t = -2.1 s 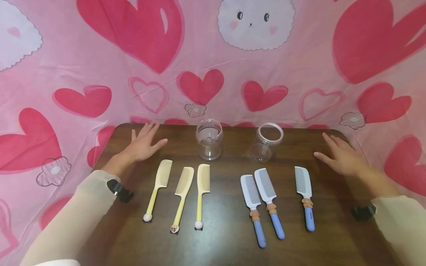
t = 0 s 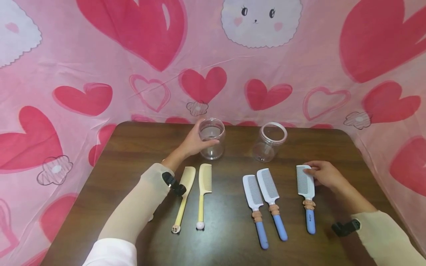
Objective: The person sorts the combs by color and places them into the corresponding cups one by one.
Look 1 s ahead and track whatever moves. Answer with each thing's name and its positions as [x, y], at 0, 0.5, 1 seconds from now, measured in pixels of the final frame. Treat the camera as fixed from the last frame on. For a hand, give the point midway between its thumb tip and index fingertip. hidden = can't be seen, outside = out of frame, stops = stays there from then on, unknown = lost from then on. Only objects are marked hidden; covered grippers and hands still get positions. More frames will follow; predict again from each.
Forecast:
blue comb: hidden [311, 196] [313, 184]

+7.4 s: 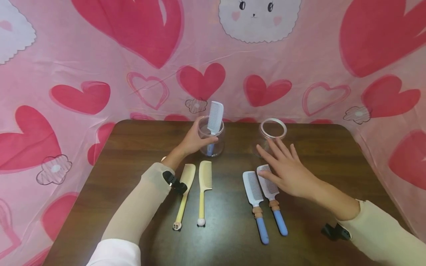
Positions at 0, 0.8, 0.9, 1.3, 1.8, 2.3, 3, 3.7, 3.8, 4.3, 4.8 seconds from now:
blue comb: [272, 199] [272, 199] [272, 199] [272, 199] [272, 198] [272, 199] [276, 198] [278, 190] [279, 186] [277, 160] [271, 135]
right hand: [259, 161] [270, 168] [270, 167] [267, 170] [265, 174] [267, 171] [275, 168] [285, 162] [289, 158] [296, 134] [295, 112]

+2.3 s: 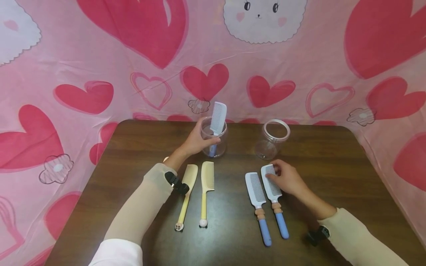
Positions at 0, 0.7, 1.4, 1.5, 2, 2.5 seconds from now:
blue comb: [275, 200] [279, 200] [282, 192] [282, 188] [281, 161] [275, 137]
right hand: [270, 172] [278, 169] [289, 163] [292, 160] [300, 136] [299, 114]

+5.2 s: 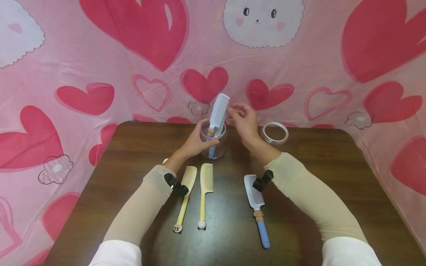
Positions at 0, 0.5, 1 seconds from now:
blue comb: [214, 126] [210, 133] [210, 133]
right hand: [230, 106] [233, 107] [240, 124]

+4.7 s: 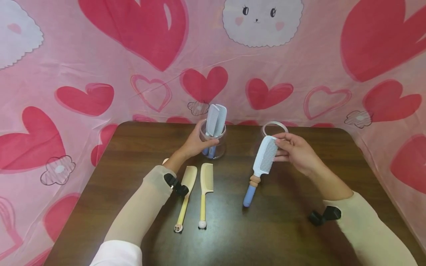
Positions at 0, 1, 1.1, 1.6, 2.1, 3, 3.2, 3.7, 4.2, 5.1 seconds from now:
blue comb: [259, 171] [250, 114] [247, 109] [236, 108] [224, 117] [219, 120] [218, 127] [217, 131] stops
right hand: [274, 141] [282, 89] [281, 86] [261, 81] [243, 87] [235, 90] [230, 96] [227, 103] [231, 102] [280, 109]

